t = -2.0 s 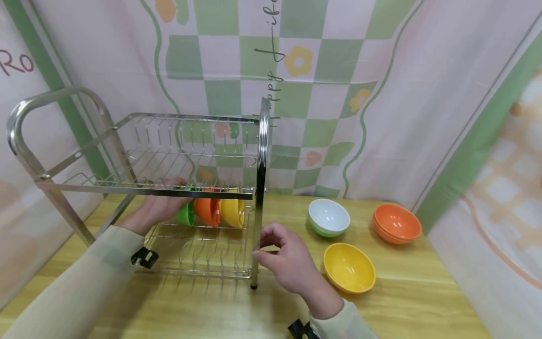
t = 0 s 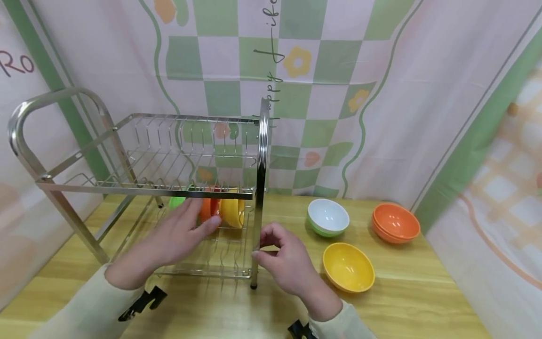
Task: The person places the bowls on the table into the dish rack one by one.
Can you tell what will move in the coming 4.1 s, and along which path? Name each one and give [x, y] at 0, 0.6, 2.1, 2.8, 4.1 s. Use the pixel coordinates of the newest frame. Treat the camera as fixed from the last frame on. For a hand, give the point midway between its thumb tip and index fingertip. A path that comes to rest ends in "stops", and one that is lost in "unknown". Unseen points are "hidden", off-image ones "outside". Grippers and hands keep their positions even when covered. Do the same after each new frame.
left hand: [224, 201] [260, 235] [269, 230] stops
right hand: [267, 247] [300, 239] [393, 243] [379, 254] [367, 260]

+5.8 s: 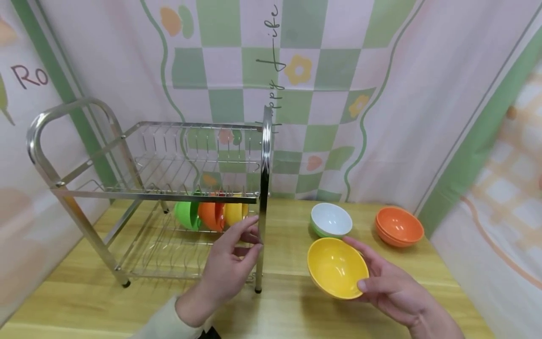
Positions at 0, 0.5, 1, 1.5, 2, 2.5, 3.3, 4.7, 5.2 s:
yellow plastic bowl: [337, 268] [333, 266] [321, 271] [311, 280] [306, 283] [301, 286] [270, 298] [169, 236] [165, 224]
left hand: [273, 233] [268, 242] [289, 266] [298, 265] [300, 270] [297, 271] [270, 283] [188, 232] [183, 222]
right hand: [361, 260] [359, 257] [348, 261] [338, 268] [331, 269] [329, 270] [319, 262] [272, 246] [272, 248]

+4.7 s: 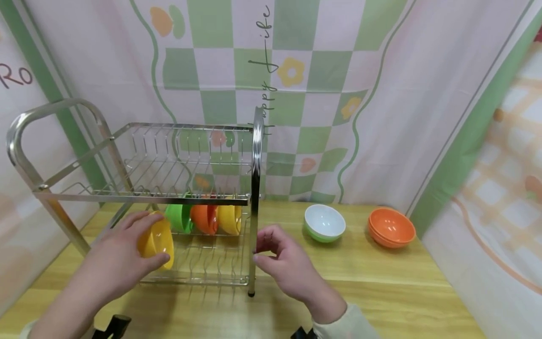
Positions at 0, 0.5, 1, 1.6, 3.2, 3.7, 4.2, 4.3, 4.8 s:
yellow plastic bowl: [157, 241] [152, 228] [156, 218] [161, 215] [164, 215] [156, 215] stops
left hand: [179, 235] [174, 225] [174, 216] [177, 208] [180, 197] unknown

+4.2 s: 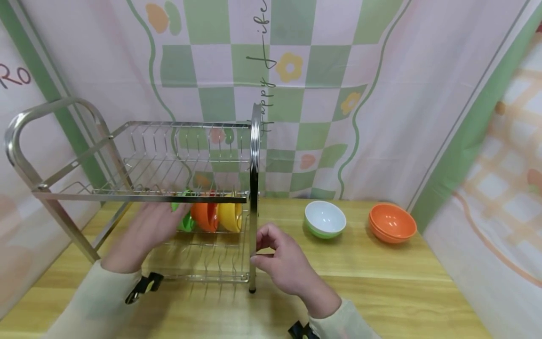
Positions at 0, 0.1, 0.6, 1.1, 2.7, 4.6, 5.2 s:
left hand: [200, 202] [202, 210] [250, 234] [266, 236] stops
right hand: [264, 251] [265, 251] [265, 250] [269, 249] [424, 201] [424, 231] unknown

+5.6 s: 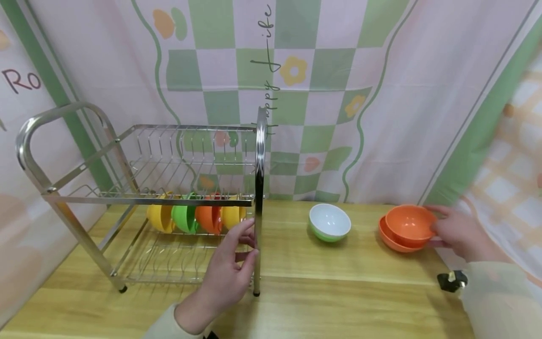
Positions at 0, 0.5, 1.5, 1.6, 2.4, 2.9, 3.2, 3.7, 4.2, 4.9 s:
orange plastic bowl: [411, 225] [414, 220] [366, 227] [361, 228] [332, 254] [330, 261] [330, 263] [322, 274] [314, 282] [308, 288]
left hand: [268, 237] [268, 237] [268, 237] [268, 237] [268, 237] [267, 246] [262, 258] [292, 274] [302, 275] [303, 279]
right hand: [442, 219] [443, 216] [391, 220] [386, 222] [356, 241] [352, 246] [352, 249] [346, 256] [339, 262] [334, 267]

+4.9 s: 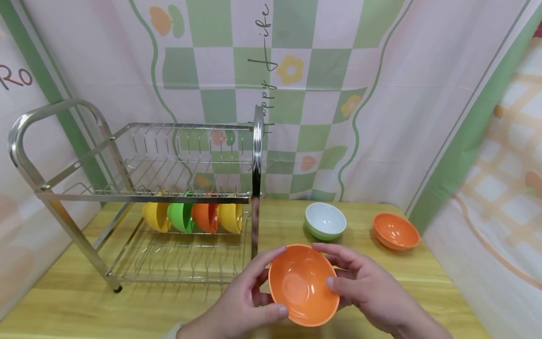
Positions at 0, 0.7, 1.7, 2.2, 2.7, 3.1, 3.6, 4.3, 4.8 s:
orange plastic bowl: [304, 285] [301, 290] [272, 310] [216, 295] [203, 256] [206, 251] [209, 249] [217, 250] [221, 250]
left hand: [299, 275] [296, 279] [276, 301] [237, 282] [224, 249] [227, 244] [229, 241] [236, 245] [240, 246]
right hand: [330, 264] [326, 268] [325, 266] [302, 248] [271, 240] [266, 242] stops

